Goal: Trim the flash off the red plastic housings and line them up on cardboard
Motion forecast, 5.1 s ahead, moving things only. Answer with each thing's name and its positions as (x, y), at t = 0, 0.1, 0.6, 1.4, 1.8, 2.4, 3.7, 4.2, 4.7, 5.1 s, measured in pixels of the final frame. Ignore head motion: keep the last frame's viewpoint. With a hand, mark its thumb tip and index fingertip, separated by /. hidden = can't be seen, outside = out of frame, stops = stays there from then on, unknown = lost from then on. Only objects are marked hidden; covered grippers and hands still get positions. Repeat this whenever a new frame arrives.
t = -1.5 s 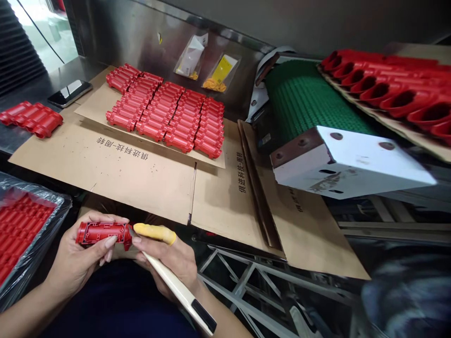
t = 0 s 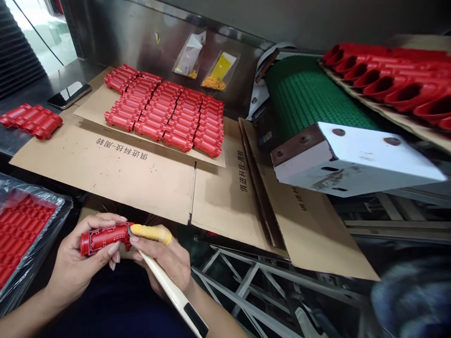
cream-handled trimming knife: (171, 290) (171, 289) (170, 289) (196, 272) (175, 282) (168, 283) (175, 239) (181, 238) (187, 237) (193, 236)
red plastic housing: (106, 238) (105, 238) (104, 240) (110, 231) (107, 232) (103, 235) (61, 126) (58, 128) stops
red plastic housing: (116, 83) (116, 83) (116, 83) (116, 83) (116, 83) (116, 83) (116, 83) (117, 79) (105, 179) (128, 229)
left hand: (118, 238)/(114, 228) (118, 238)/(114, 229) (118, 239)/(113, 229) (117, 231)/(120, 221) (119, 230)/(116, 221) (117, 233)/(114, 224) (72, 135)/(61, 134) (127, 87)/(125, 77) (103, 173)/(114, 168) (3, 106)/(9, 120)
right hand: (138, 251)/(131, 238) (137, 251)/(130, 238) (139, 251)/(129, 240) (160, 231)/(154, 222) (143, 245)/(134, 234) (140, 246)/(128, 236) (156, 224)/(154, 217) unknown

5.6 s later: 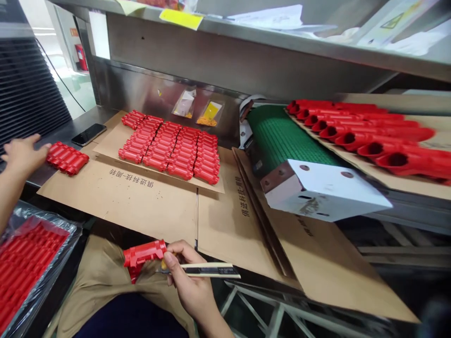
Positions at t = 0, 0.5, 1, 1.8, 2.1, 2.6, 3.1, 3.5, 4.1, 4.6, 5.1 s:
cream-handled trimming knife: (202, 270) (191, 270) (191, 287) (202, 317) (189, 313) (185, 309) (181, 305) (171, 322) (174, 323) (192, 315) (182, 312)
red plastic housing: (145, 254) (144, 249) (143, 253) (133, 248) (130, 247) (125, 249) (126, 251) (126, 255) (127, 256) (127, 246) (124, 245)
left hand: (51, 140)/(44, 139) (140, 253)/(131, 243) (128, 248)/(127, 249) (127, 237)/(127, 220) (129, 240)/(129, 227) (128, 238)/(131, 226) (130, 241)/(140, 231) (128, 241)/(140, 232) (130, 243)/(141, 233) (126, 234)/(131, 224) (123, 248)/(113, 236)
right hand: (165, 249)/(161, 259) (154, 258)/(156, 256) (160, 255)/(158, 269) (163, 277)/(162, 267) (152, 287)/(147, 273) (149, 286)/(144, 271) (142, 285)/(135, 274) (129, 296)/(117, 285) (132, 294)/(121, 288) (145, 296)/(140, 289) (150, 277)/(145, 263)

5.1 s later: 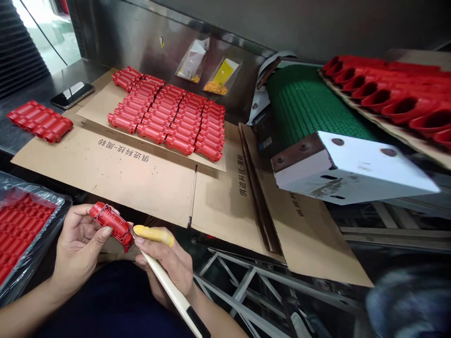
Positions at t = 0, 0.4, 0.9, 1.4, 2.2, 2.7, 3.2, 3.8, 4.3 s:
cream-handled trimming knife: (172, 290) (173, 293) (174, 291) (184, 273) (180, 270) (158, 278) (162, 280) (161, 281) (194, 253)
red plastic housing: (111, 223) (112, 223) (110, 225) (114, 225) (111, 223) (111, 226) (112, 227) (112, 228) (118, 231)
left hand: (111, 224)/(100, 212) (110, 225)/(100, 212) (109, 224)/(97, 214) (111, 222)/(103, 210) (106, 221)/(98, 210) (117, 231)/(110, 225) (117, 232)/(109, 225) (118, 232)/(112, 225) (115, 229)/(109, 222)
right hand: (139, 253)/(133, 242) (140, 253)/(133, 242) (142, 254)/(136, 242) (144, 248)/(139, 241) (147, 242)/(143, 232) (127, 246)/(118, 236) (130, 247)/(122, 239) (130, 246)/(125, 239) (165, 243)/(157, 227)

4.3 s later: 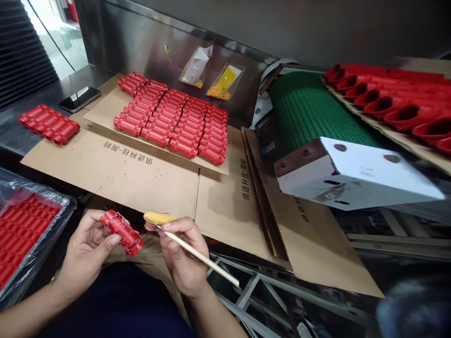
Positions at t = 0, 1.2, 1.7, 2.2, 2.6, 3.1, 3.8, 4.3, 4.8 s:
cream-handled trimming knife: (197, 254) (163, 291) (182, 291) (180, 295) (170, 309) (195, 238) (182, 289) (179, 288) (171, 298)
red plastic housing: (123, 232) (116, 229) (115, 226) (113, 228) (115, 231) (123, 238) (112, 229) (110, 233) (112, 229)
left hand: (120, 230)/(113, 223) (122, 236)/(114, 228) (111, 227)/(104, 217) (109, 228)/(102, 216) (114, 223)/(110, 216) (120, 227)/(125, 210) (122, 230)/(114, 216) (120, 233)/(114, 221) (121, 227)/(117, 222)
right hand: (169, 244)/(161, 228) (130, 250)/(123, 242) (147, 260)/(142, 246) (143, 259)/(136, 251) (139, 259)/(128, 257) (157, 223)/(153, 222) (144, 256)/(140, 239) (142, 254)/(136, 239) (141, 253)/(131, 244)

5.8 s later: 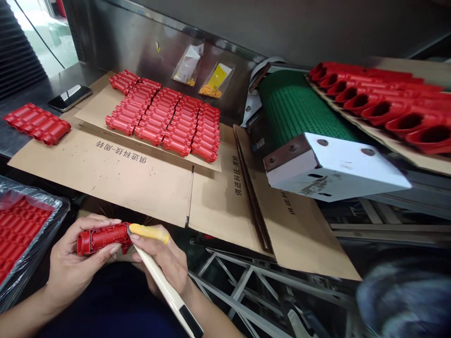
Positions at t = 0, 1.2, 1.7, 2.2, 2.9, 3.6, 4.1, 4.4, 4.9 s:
cream-handled trimming knife: (167, 289) (178, 245) hidden hidden (187, 248) (181, 257) (182, 246) (178, 294) (173, 286)
red plastic housing: (104, 238) (77, 138) (67, 135) stops
red plastic housing: (120, 84) (120, 84) (108, 74) (88, 91) (133, 232) (125, 233) (120, 222) stops
left hand: (119, 239)/(109, 229) (84, 147)/(74, 135) (117, 88)/(113, 82) (100, 101)/(96, 99) (117, 220)/(115, 230) (126, 233)/(116, 217) (126, 220)/(122, 205) (119, 213)/(119, 202) (117, 213)/(116, 201)
right hand: (137, 252)/(130, 237) (158, 227)/(154, 218) unknown

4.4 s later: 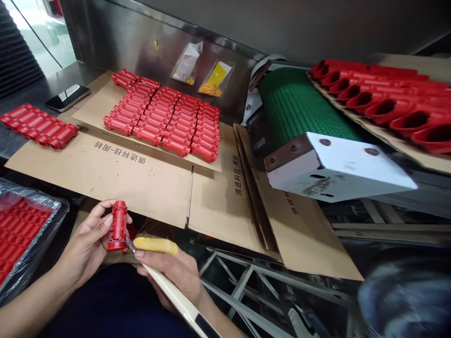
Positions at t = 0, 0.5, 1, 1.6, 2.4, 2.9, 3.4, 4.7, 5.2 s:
cream-handled trimming knife: (178, 299) (173, 291) (175, 290) (165, 301) (164, 279) (166, 285) (193, 268) (179, 282) (183, 285)
red plastic housing: (118, 226) (117, 223) (117, 224) (118, 226) (121, 229) (121, 230) (123, 240) (112, 232) (109, 232)
left hand: (117, 215)/(118, 204) (116, 215)/(115, 203) (115, 217)/(115, 204) (118, 216)/(118, 206) (124, 234)/(117, 227) (124, 234)/(117, 227) (121, 229)/(120, 213) (124, 234)/(123, 227) (119, 233)/(117, 223)
right hand: (143, 266)/(135, 253) (134, 264)/(125, 254) (134, 265)/(126, 255) (137, 256)/(127, 251) (135, 247)/(130, 237) (139, 246)/(133, 237) (156, 233)/(151, 226) (140, 255)/(133, 246) (139, 257)/(137, 247)

